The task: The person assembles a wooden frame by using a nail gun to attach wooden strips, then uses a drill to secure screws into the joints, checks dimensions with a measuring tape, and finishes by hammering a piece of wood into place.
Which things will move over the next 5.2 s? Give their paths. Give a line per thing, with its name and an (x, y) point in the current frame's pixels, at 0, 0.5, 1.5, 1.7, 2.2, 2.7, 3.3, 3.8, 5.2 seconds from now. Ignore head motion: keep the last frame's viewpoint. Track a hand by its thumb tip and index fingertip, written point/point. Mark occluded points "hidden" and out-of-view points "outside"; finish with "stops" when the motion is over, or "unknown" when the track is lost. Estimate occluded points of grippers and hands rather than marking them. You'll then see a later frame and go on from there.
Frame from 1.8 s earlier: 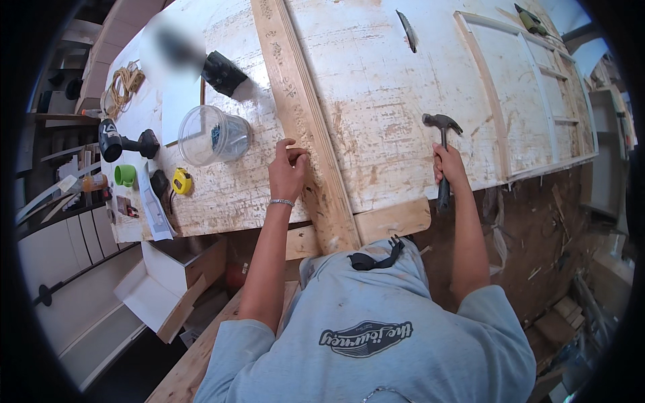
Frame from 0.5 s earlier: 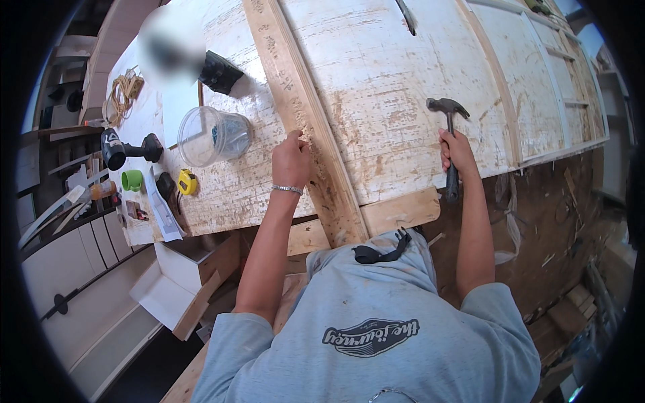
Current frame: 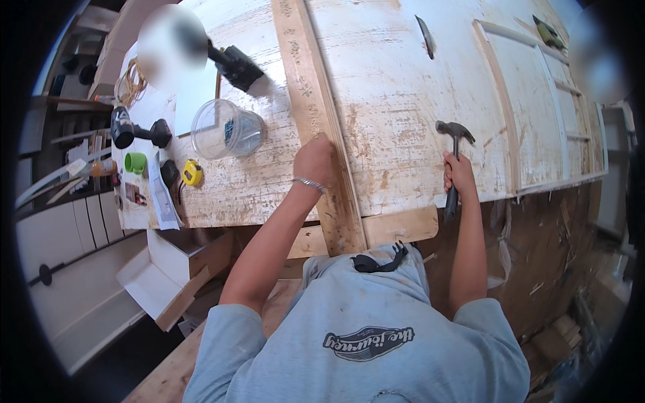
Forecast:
claw hammer with black handle: (455, 158) (437, 141) (295, 178) (256, 191) (243, 179) (258, 186) stops
yellow tape measure: (192, 174) (192, 174) (192, 174) (192, 174) (200, 163) (244, 209) (379, 178) (469, 72) (456, 57)
left hand: (329, 149)/(326, 144) (334, 146)/(318, 126) (369, 186)/(350, 161) (341, 251)/(339, 223) (211, 168)/(199, 152) (235, 209)/(238, 192) (327, 172)/(330, 165) (337, 74)/(337, 71) (292, 61)/(294, 54)
right hand: (446, 153)/(448, 164) (426, 144)/(424, 137) (300, 190)/(294, 180) (267, 200)/(261, 196) (272, 213)/(265, 201) (234, 221)/(240, 192) (372, 190)/(376, 167) (459, 80)/(458, 71) (452, 53)/(452, 49)

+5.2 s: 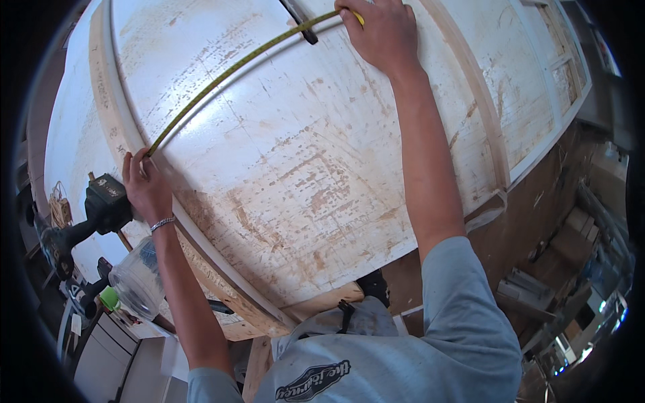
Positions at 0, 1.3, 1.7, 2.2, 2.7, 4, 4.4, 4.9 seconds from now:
long wooden plank with crosspiece: (129, 146) (149, 154) (147, 153) (147, 155) (144, 158) stops
left hand: (145, 157)/(143, 146) (174, 185)/(138, 196) (172, 185)/(138, 193) (170, 185)/(136, 193) (169, 184)/(136, 195) (160, 173)/(128, 177) (167, 186)/(136, 194) (166, 185)/(136, 194)

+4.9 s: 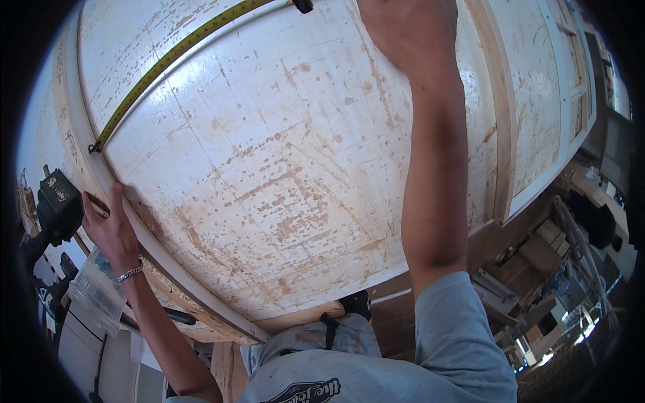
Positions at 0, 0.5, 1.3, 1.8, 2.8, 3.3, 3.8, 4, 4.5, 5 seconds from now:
claw hammer with black handle: (173, 314) (173, 314) (173, 314) (150, 298) (118, 100) (99, 105) (102, 111) (94, 148) (248, 271) (240, 260)
yellow tape measure: outside outside (177, 229) (155, 300) stops
left hand: (114, 186)/(86, 195) (120, 183)/(88, 193) (126, 162)/(91, 179) (126, 166)/(91, 182) (129, 167)/(91, 181) (130, 167)/(91, 180) (130, 163)/(90, 178) (125, 160)/(91, 175) (210, 312)/(191, 303) (211, 298)/(187, 286)
right hand: outside outside (164, 323)/(148, 310) (166, 307)/(153, 298) (106, 142)/(127, 123) (84, 149)/(108, 128) (85, 147)/(109, 126) (82, 219)/(108, 197) (249, 306)/(261, 292) (243, 292)/(250, 275)

